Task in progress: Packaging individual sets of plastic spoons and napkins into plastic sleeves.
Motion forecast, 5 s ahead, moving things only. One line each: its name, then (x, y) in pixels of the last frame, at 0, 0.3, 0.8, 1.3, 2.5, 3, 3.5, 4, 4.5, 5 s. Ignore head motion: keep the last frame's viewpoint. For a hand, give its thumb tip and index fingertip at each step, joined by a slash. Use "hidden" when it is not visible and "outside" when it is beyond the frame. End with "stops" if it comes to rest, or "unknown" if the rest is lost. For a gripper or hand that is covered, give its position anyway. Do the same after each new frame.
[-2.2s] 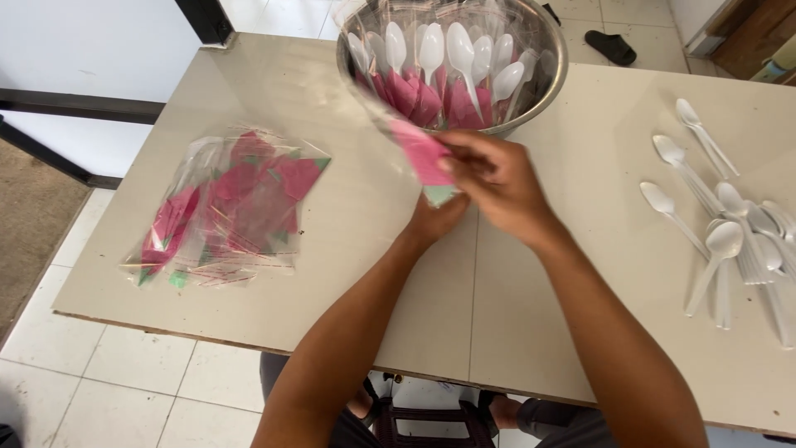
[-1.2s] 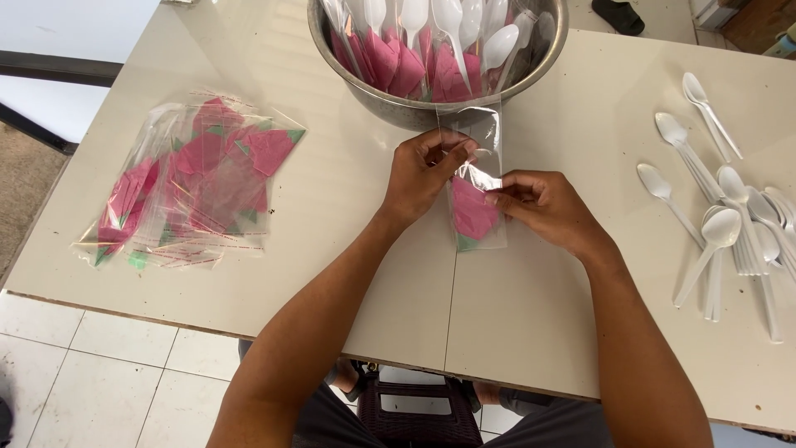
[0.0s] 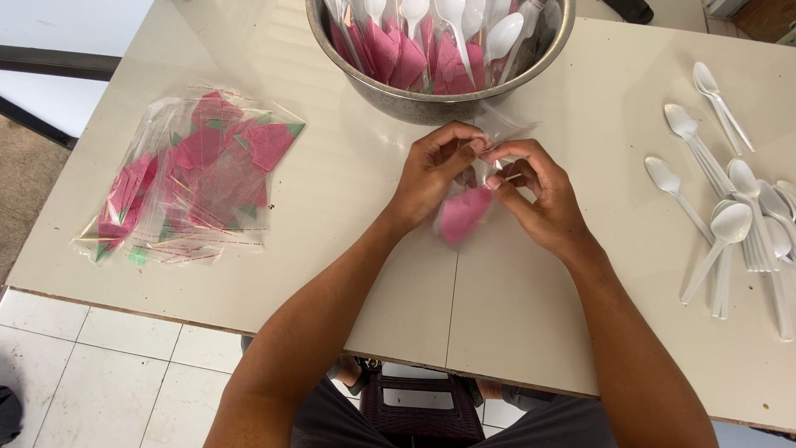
clear plastic sleeve with pink napkin: (478, 187) (474, 176) (464, 208) (463, 207) (474, 120) (465, 112) (465, 113) (468, 115) (476, 110) (482, 120)
white plastic spoon: (680, 198) (680, 198) (680, 198) (680, 198) (680, 198) (677, 169) (674, 146) (645, 122) (587, 95) (510, 120)
left hand: (482, 141)/(491, 137) (473, 129)/(473, 127) (483, 163)/(479, 156) (481, 179)/(482, 163) (461, 124)/(474, 106) (445, 111)/(444, 119) (447, 115)/(443, 128) (449, 121)/(454, 129) (456, 126)/(461, 125) (469, 129)/(478, 120)
right hand: (490, 179)/(489, 153) (483, 198)/(508, 164) (496, 160)/(496, 151) (515, 156)/(509, 153) (489, 179)/(480, 161) (655, 117)/(639, 134) (662, 142)/(682, 134) (711, 101)/(694, 76) (647, 109)/(639, 96) (558, 136)/(567, 99)

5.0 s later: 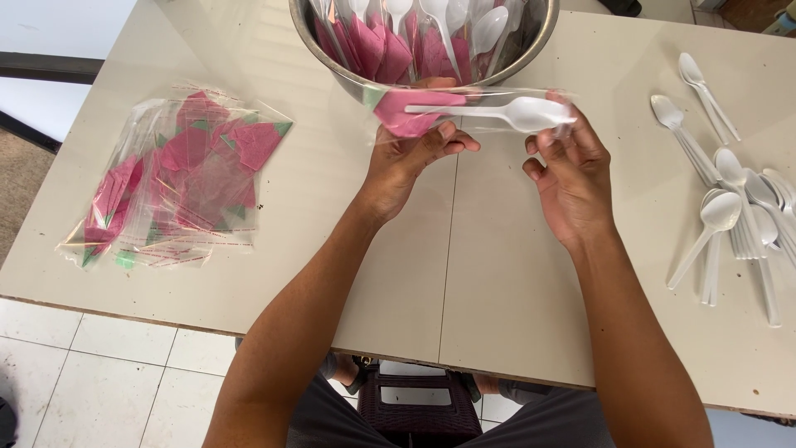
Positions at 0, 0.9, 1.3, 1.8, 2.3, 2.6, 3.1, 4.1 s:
clear plastic sleeve with pink napkin: (466, 113) (466, 133) (472, 136) (509, 149) (504, 112) (522, 136) (484, 129) (420, 26)
white plastic spoon: (495, 113) (459, 132) (463, 139) (502, 151) (499, 109) (517, 136) (479, 138) (419, 27)
left hand: (453, 122)/(462, 113) (468, 141)/(474, 96) (482, 157)/(498, 117) (473, 163)/(479, 149) (463, 141)/(454, 131) (476, 168)/(482, 153) (479, 157)/(473, 158) (246, 149)/(213, 137)
right hand: (543, 128)/(552, 91) (519, 142)/(519, 130) (526, 143)/(536, 129) (570, 119)/(570, 115) (633, 160)/(549, 98) (545, 133)/(546, 141) (568, 131)/(506, 137) (531, 147)/(509, 154)

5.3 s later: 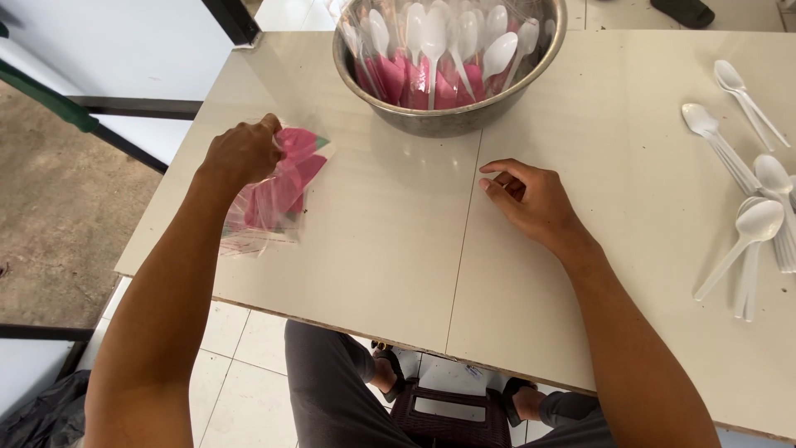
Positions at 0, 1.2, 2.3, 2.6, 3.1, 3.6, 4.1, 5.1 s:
clear plastic sleeve with pink napkin: (286, 152) (435, 165) (469, 180) (454, 182) (478, 159) (461, 185) (461, 199) (505, 144)
left hand: (277, 157)/(277, 138) (440, 125)/(440, 110) (478, 157)/(480, 141) (477, 151)/(476, 150) (475, 148)/(479, 135) (471, 156)/(472, 149) (475, 173)/(481, 164) (457, 151)/(463, 142)
right hand: (487, 186)/(483, 175) (469, 205)/(463, 196) (491, 164)/(488, 157) (489, 163)/(478, 164) (467, 183)/(484, 137) (508, 145)/(528, 121) (489, 160)/(492, 155) (536, 144)/(552, 125)

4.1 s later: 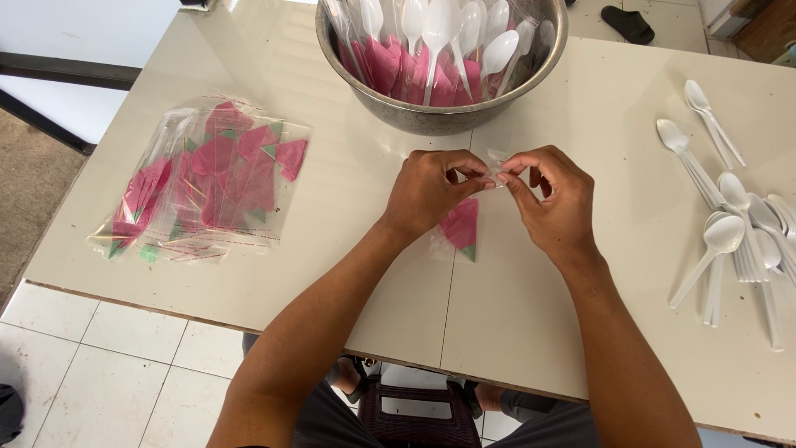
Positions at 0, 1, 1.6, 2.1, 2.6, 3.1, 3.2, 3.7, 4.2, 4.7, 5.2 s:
clear plastic sleeve with pink napkin: (466, 209) (515, 153) (548, 129) (484, 129) (483, 124) (471, 117) (470, 117) stops
white plastic spoon: hidden hidden hidden hidden hidden hidden hidden (756, 200) (719, 206) (758, 147) (680, 155)
left hand: (482, 182)/(489, 172) (463, 157)/(471, 148) (446, 116)/(438, 100) (462, 126)/(467, 106) (441, 110)/(432, 82) (425, 99)/(422, 74) (426, 99)/(420, 73) (422, 102)/(420, 75) stops
right hand: (499, 169)/(504, 164) (546, 154)/(562, 136) (577, 145)/(564, 146) (490, 190)/(488, 161) (553, 158)/(549, 174) (769, 220)/(774, 201) (738, 217)/(755, 213) (755, 212)/(759, 201) (707, 203)/(727, 196) (764, 145)/(784, 135) (705, 139)/(704, 138)

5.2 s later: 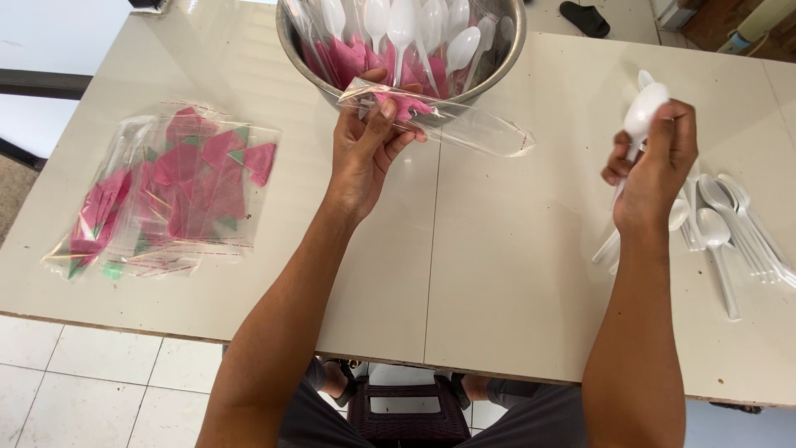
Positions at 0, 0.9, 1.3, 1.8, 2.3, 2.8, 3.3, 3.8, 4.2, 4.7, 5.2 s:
clear plastic sleeve with pink napkin: (435, 118) (453, 116) (473, 122) (468, 137) (473, 129) (475, 121) (513, 136) (428, 57) (371, 47) stops
white plastic spoon: (636, 141) (525, 105) (494, 118) (479, 146) (485, 133) (465, 129) (506, 140) (427, 60) (370, 44) stops
clear plastic sleeve with pink napkin: hidden hidden hidden hidden hidden hidden hidden hidden hidden (232, 179) (326, 188)
left hand: (389, 104)/(385, 74) (412, 122)/(397, 71) (425, 139)/(429, 76) (432, 130)/(439, 136) (438, 134)/(449, 142) (440, 146)/(451, 139) (425, 188)/(477, 126) (398, 80)/(414, 85) (352, 60)/(355, 53) (250, 170)/(203, 174) (328, 178)/(339, 169)
right hand: (657, 124)/(656, 123) (573, 119)/(581, 132) (528, 150)/(543, 155) (531, 137)/(524, 146) (542, 131)/(538, 143) (578, 122)/(565, 125) (524, 141)/(523, 135) (527, 138)/(497, 144) (528, 140)/(502, 153) (507, 163)/(494, 165) (481, 179)/(476, 153)

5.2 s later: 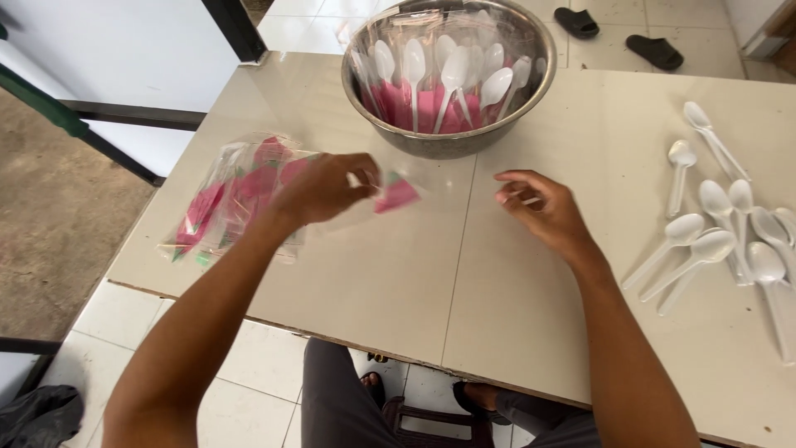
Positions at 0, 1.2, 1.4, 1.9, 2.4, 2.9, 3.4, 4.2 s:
clear plastic sleeve with pink napkin: (367, 199) (484, 202) (479, 208) (473, 213) (471, 218) (509, 172) (545, 154) (471, 158)
left hand: (369, 191)/(379, 185) (481, 171)/(487, 166) (478, 177)/(482, 173) (473, 187)/(474, 179) (478, 195)/(477, 182) (468, 195)/(472, 182) (455, 167)/(458, 166) (469, 200)/(483, 123)
right hand: (501, 198)/(499, 176) (490, 205)/(487, 190) (515, 177)/(521, 156) (483, 181)/(489, 165) (501, 177)/(499, 173) (535, 169)/(534, 162) (568, 161)/(566, 171) (473, 191)/(472, 174)

